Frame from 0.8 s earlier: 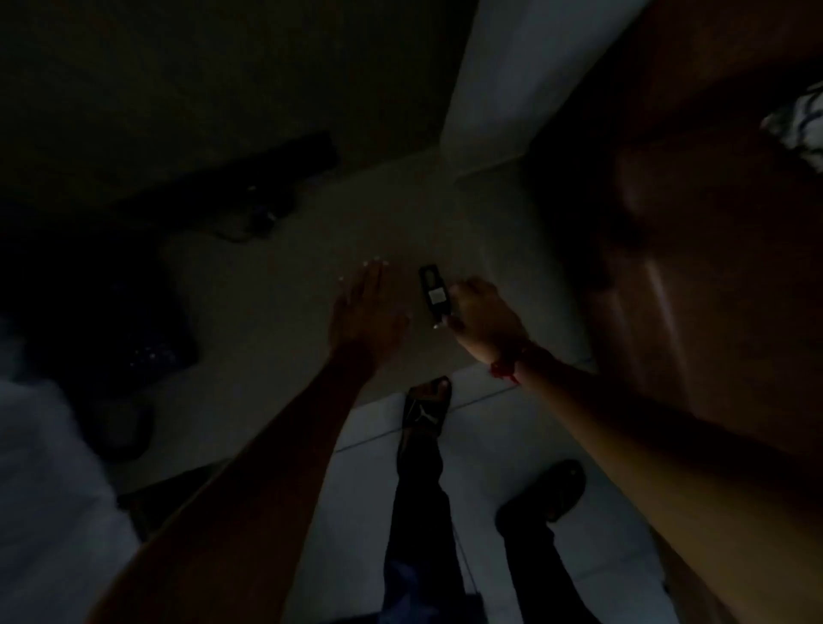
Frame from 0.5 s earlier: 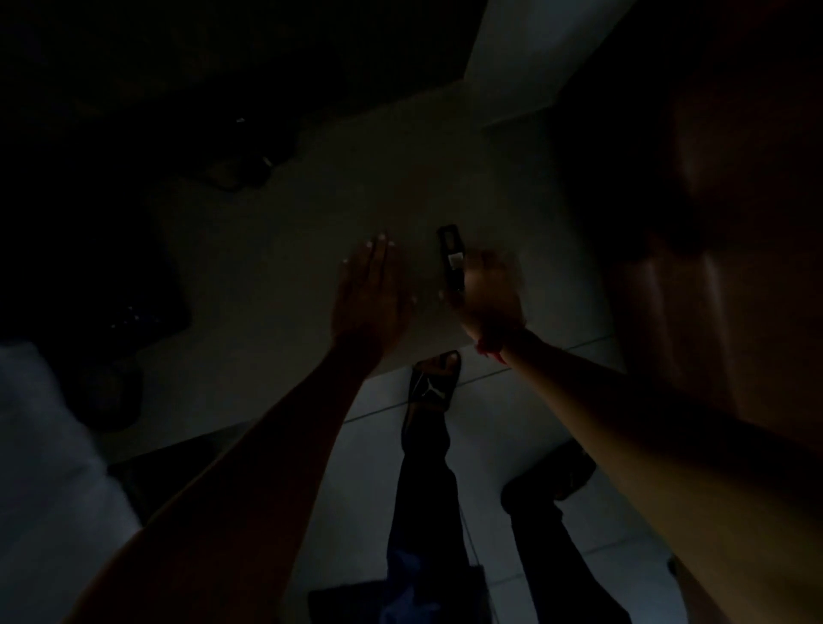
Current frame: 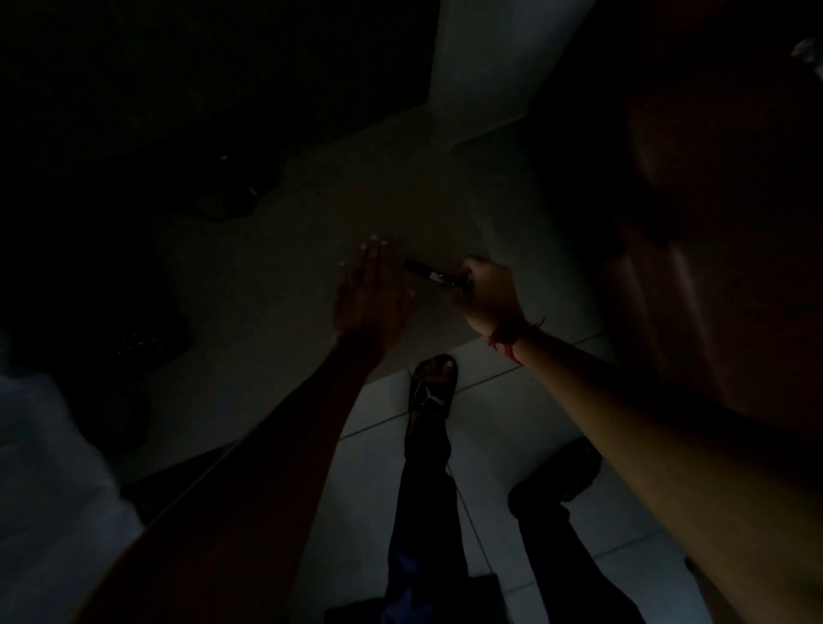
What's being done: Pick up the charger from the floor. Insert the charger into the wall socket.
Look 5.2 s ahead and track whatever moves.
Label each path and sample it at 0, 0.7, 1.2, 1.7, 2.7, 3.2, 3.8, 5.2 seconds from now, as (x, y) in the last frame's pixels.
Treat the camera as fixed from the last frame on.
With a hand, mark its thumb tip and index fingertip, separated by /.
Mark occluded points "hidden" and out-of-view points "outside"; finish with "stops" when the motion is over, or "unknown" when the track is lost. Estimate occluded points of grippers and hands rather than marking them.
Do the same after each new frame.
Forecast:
black key tag with key: (436, 275) outside hidden hidden hidden hidden hidden hidden
left hand: (408, 289)/(380, 242) outside unknown
right hand: (439, 281)/(458, 292) outside unknown

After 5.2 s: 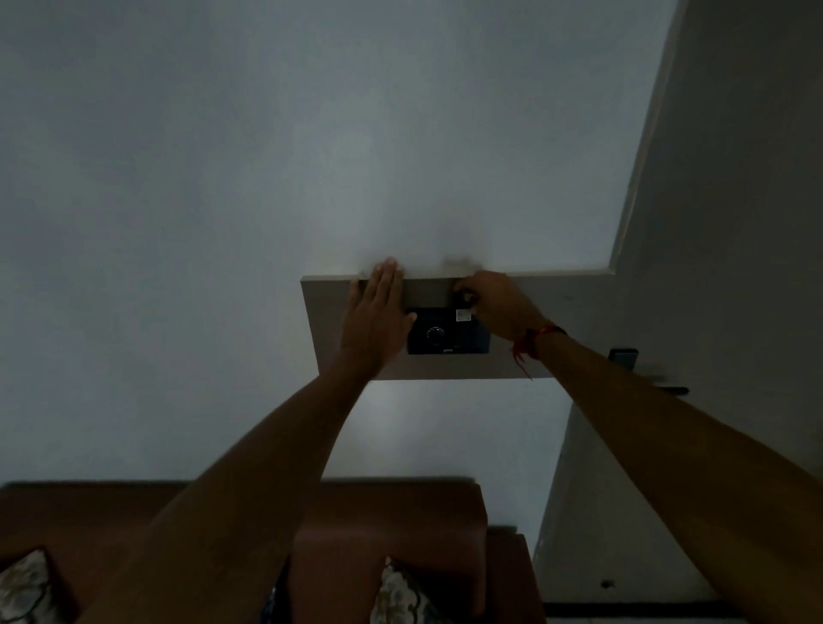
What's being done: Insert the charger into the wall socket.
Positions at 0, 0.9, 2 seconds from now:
right hand: (479, 306)/(459, 290) (461, 289)/(472, 306) (469, 296)/(472, 303)

